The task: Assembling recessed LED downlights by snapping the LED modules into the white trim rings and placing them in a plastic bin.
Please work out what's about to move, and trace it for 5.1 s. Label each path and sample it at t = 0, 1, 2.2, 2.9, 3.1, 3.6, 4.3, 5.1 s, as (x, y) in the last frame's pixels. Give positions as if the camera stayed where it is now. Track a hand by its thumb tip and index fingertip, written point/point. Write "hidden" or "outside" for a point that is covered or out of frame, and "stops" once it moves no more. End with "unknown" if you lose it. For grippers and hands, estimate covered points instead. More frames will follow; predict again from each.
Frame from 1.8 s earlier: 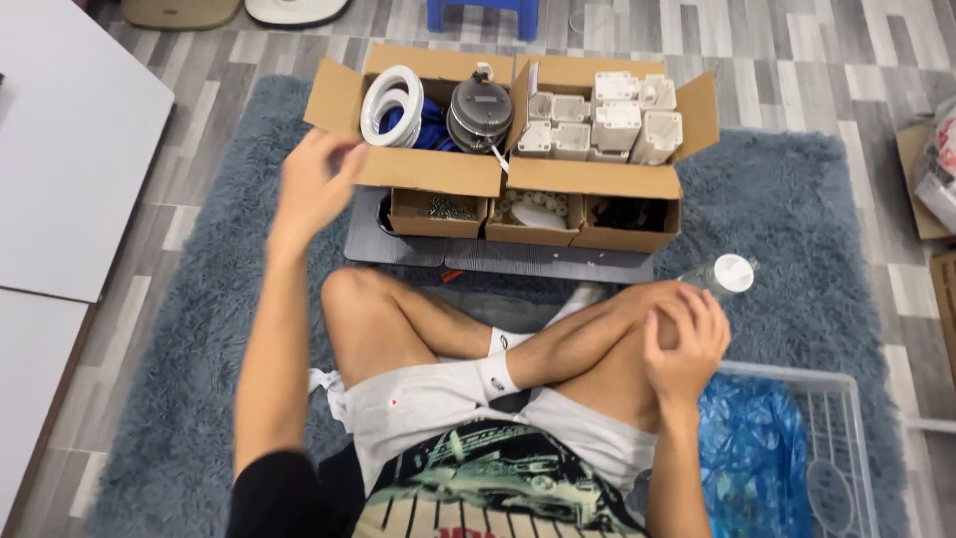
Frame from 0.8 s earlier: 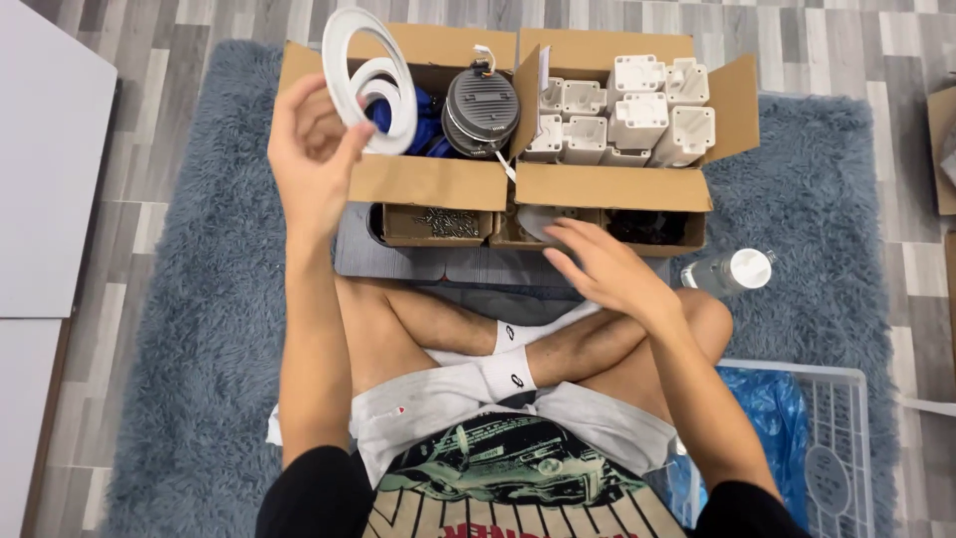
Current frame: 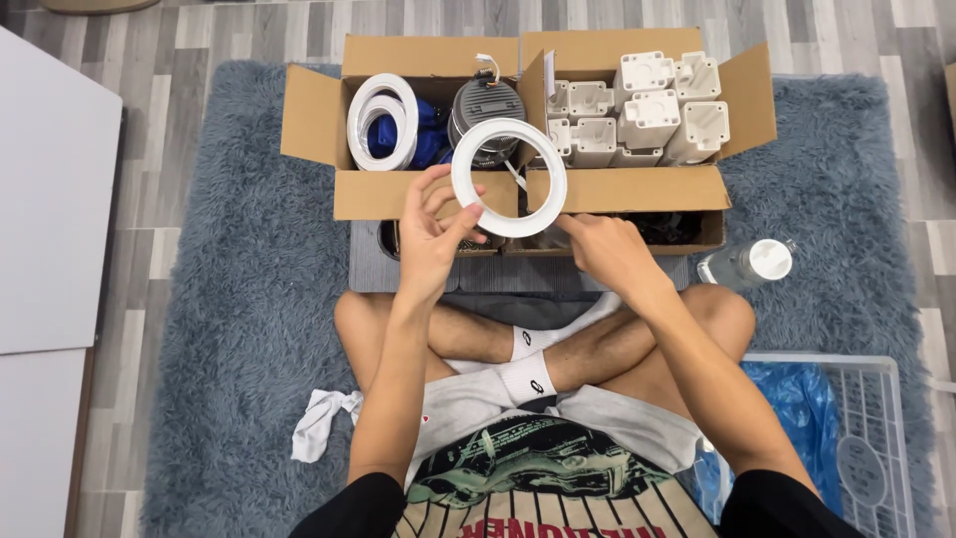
white trim ring: (508, 178) (575, 189) (571, 185) (573, 190) (575, 191) (577, 195) stops
frosted diffuser disc: (553, 236) (579, 193) (569, 186) (570, 190) (570, 191) hidden hidden hidden
gray ribbed LED module: (487, 108) hidden (486, 102) (465, 72) (498, 111) (583, 180) (599, 182) (586, 176)
left hand: (478, 205)/(447, 164) (550, 223)/(522, 191) (501, 146)/(476, 58) (500, 123)/(450, 31) (541, 159)/(470, 46) (610, 227)/(561, 128) (575, 196)/(566, 154) (566, 199)/(553, 158)
right hand: (578, 234)/(559, 226) (609, 187)/(612, 162) (587, 207)/(595, 179) (589, 207)/(597, 176) (594, 209)/(592, 175) (603, 210)/(610, 173) (642, 174)/(627, 151) (606, 185)/(609, 155)

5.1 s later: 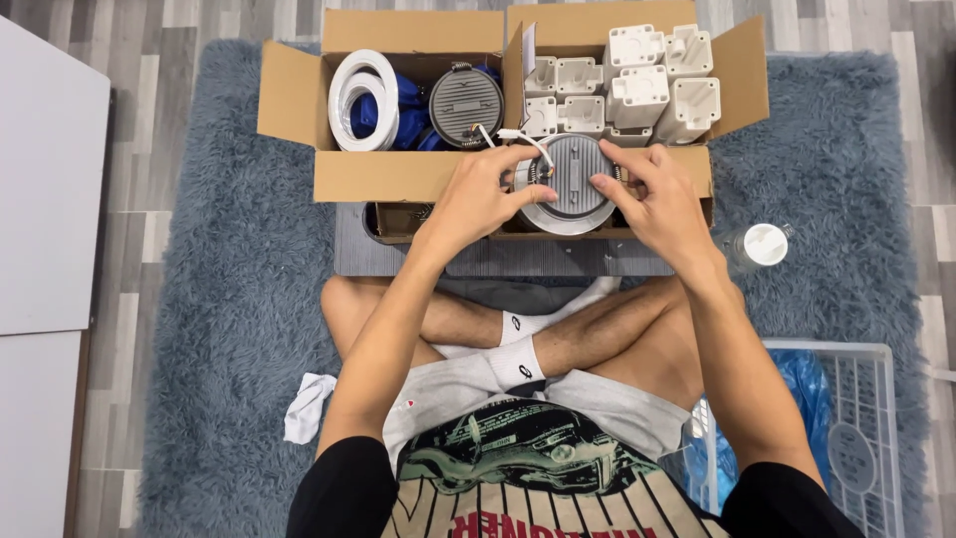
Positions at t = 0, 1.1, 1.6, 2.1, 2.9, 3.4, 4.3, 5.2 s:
white trim ring: (568, 197) (568, 181) (569, 180) (574, 186) (616, 285) (601, 313) (578, 322) (796, 346)
gray ribbed LED module: (572, 176) (570, 177) (570, 180) (578, 189) (581, 284) (570, 313) (557, 321) (778, 374)
left hand: (553, 198)/(541, 154) (554, 196)/(541, 161) (552, 198)/(542, 173) (564, 227)/(591, 149) (588, 331)/(604, 230) (586, 371)/(587, 260) (577, 367)/(556, 279) (588, 367)/(601, 345)
right hand: (597, 182)/(601, 150) (593, 186)/(599, 158) (591, 190)/(598, 156) (587, 194)/(594, 162) (580, 359)/(647, 199) (574, 395)/(624, 237) (583, 318)/(553, 287) (794, 364)/(812, 346)

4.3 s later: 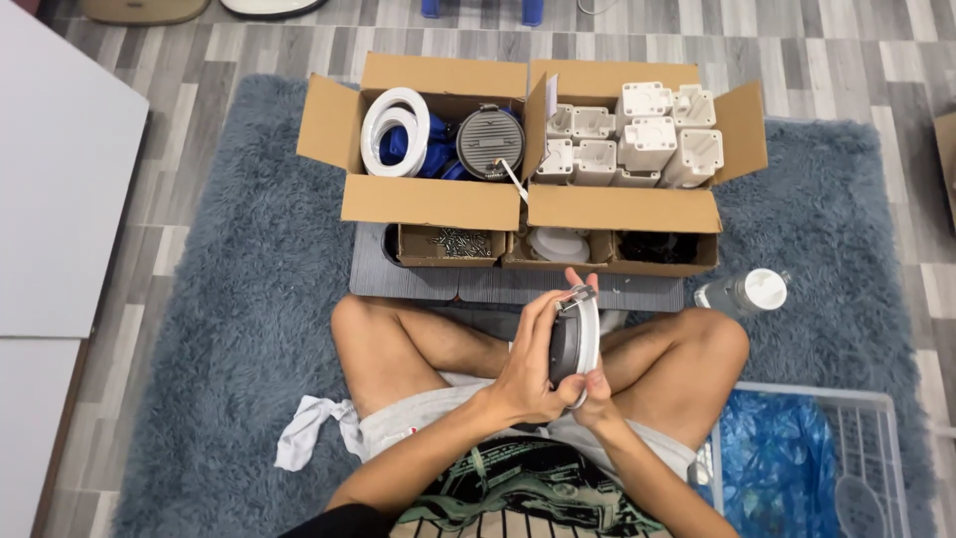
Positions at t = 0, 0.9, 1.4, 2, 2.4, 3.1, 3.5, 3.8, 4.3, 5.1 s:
white trim ring: (586, 345) (793, 388) (806, 453) (783, 437) (784, 428) (793, 426) stops
frosted diffuser disc: hidden (796, 387) (806, 453) (783, 434) (784, 426) (793, 426) stops
gray ribbed LED module: (565, 345) (776, 416) hidden hidden hidden hidden hidden hidden hidden hidden
white trim ring: (396, 131) (396, 131) (396, 131) (396, 131) (396, 131) (400, 119) (419, 122) (476, 190) (499, 203) (541, 215)
frosted diffuser disc: (557, 244) (557, 244) (557, 244) (557, 244) (557, 244) (557, 244) (557, 244) (545, 239) (556, 235) (573, 210)
left hand: (587, 381)/(569, 299) (594, 388)/(607, 369) (533, 327)/(544, 308) (507, 306)/(516, 284) (455, 213)/(456, 196) (425, 145)/(410, 123) (422, 156)/(403, 125) (453, 212)/(446, 182) (465, 222)/(462, 198) (512, 237)/(508, 208)
right hand: (588, 347)/(559, 318) (791, 406)/(807, 388) (802, 467)/(826, 463) (792, 452)/(794, 449) (809, 420)/(830, 445) (539, 245)/(545, 238) (536, 242)/(541, 251) (573, 239)/(559, 233) (587, 232)/(565, 225) (608, 209)/(613, 186)

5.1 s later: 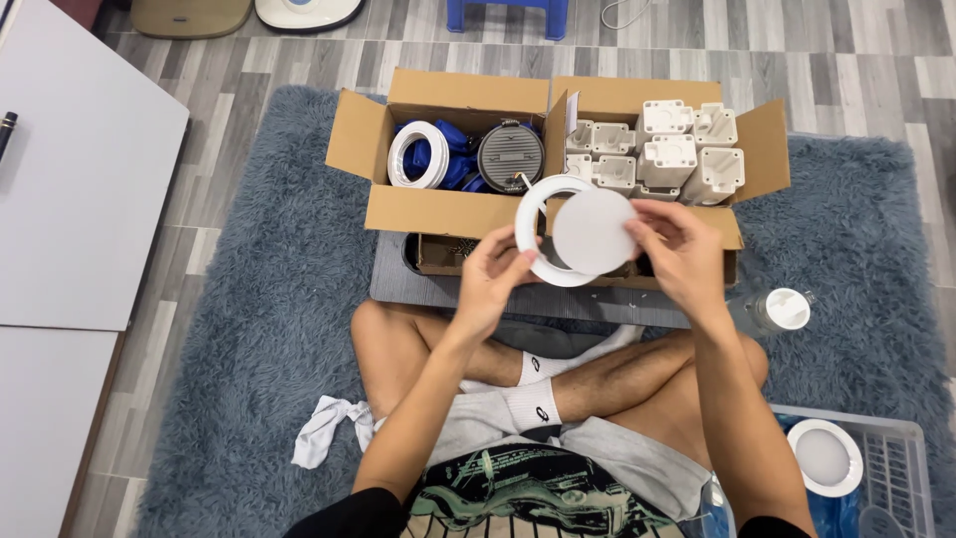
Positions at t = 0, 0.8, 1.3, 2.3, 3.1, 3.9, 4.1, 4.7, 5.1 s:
white trim ring: (562, 230) (595, 225) (596, 224) (600, 221) (604, 221) (600, 222) (603, 219) (602, 221) (612, 233)
gray ribbed LED module: (511, 155) (511, 155) (511, 155) (519, 148) (511, 150) (540, 176) (538, 173) (455, 167) (557, 198)
left hand: (533, 252)/(529, 224) (562, 254)/(552, 226) (574, 277)/(562, 235) (535, 169)/(507, 108) (518, 141)/(490, 105) (517, 195)/(533, 162) (517, 196)/(524, 163) (406, 170)/(388, 156) (516, 189)/(498, 177)
right hand: (630, 225)/(635, 202) (612, 224)/(622, 189) (611, 207)/(612, 188) (591, 237)/(601, 213) (591, 240)/(601, 215) (586, 252)/(599, 218) (577, 263)/(600, 216) (579, 264)/(603, 216) (598, 253)/(611, 197)

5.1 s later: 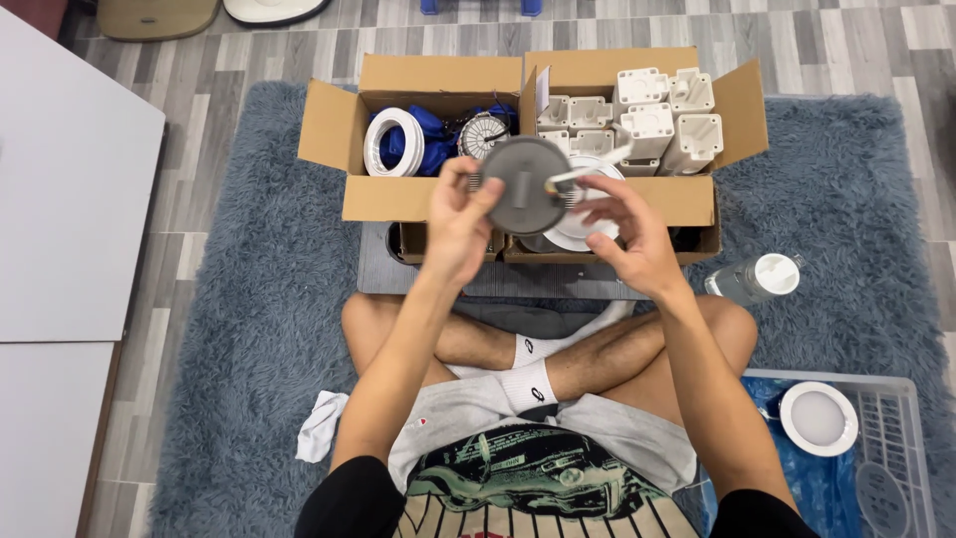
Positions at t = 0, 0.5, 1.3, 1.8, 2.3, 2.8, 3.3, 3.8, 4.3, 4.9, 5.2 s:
white trim ring: (586, 209) (586, 209) (586, 209) (580, 207) (581, 198) (586, 203) (587, 213) (591, 231) (548, 401) (494, 487) (482, 510)
gray ribbed LED module: (524, 185) (592, 191) (591, 194) (586, 201) (585, 201) (587, 208) (592, 214) (593, 224) (554, 366) (537, 420) (540, 432)
left hand: (492, 178)/(473, 167) (573, 203)/(562, 162) (574, 202)/(565, 171) (570, 213)/(556, 182) (571, 217)/(557, 184) (568, 219)/(564, 188) (583, 254)/(605, 186) (589, 269)/(606, 192) (564, 416)/(572, 318) (553, 465)/(555, 367) (550, 474)/(552, 369)
right hand: (578, 238)/(589, 181) (631, 193)/(631, 169) (615, 198)/(620, 169) (611, 208)/(616, 183) (607, 211)/(613, 185) (606, 220)/(616, 191) (599, 223)/(608, 201) (596, 248)/(618, 207) (565, 439)/(598, 284) (553, 480)/(562, 338) (556, 453)/(555, 333)

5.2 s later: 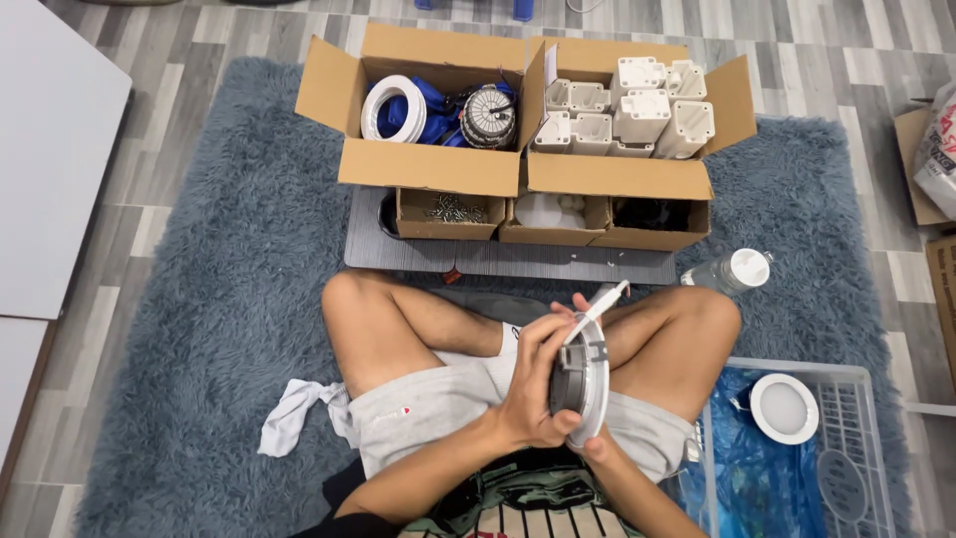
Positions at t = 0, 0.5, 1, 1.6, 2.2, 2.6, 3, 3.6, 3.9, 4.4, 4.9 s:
white trim ring: (592, 381) (596, 371) (605, 384) (565, 356) (845, 382) (779, 419) (724, 405) (728, 391) stops
frosted diffuser disc: hidden hidden hidden (548, 341) (835, 376) (772, 417) (718, 406) (707, 410) hidden hidden hidden
gray ribbed LED module: (568, 381) (562, 359) (563, 367) hidden hidden hidden hidden hidden hidden hidden hidden
white trim ring: (393, 111) (393, 111) (393, 111) (393, 111) (393, 111) (393, 111) (393, 111) (393, 111) (403, 117) (430, 99) (480, 168)
left hand: (579, 421)/(575, 326) (590, 398)/(573, 306) (591, 407)/(571, 313) (529, 343)/(539, 280) (555, 366)/(563, 347) (542, 359)/(549, 343) (539, 361)/(546, 345) (444, 154)/(441, 141) (430, 131)/(410, 105) (431, 117)/(414, 79) (453, 180)/(439, 143)
right hand: (581, 404)/(576, 295) (603, 366)/(568, 297) (620, 355)/(562, 310) (592, 338)/(572, 299) (823, 398)/(836, 382) (781, 431)/(795, 420) (726, 421)/(732, 411) (731, 361)/(741, 388) (599, 256)/(594, 237) (520, 223)/(523, 231) (559, 212)/(537, 207)

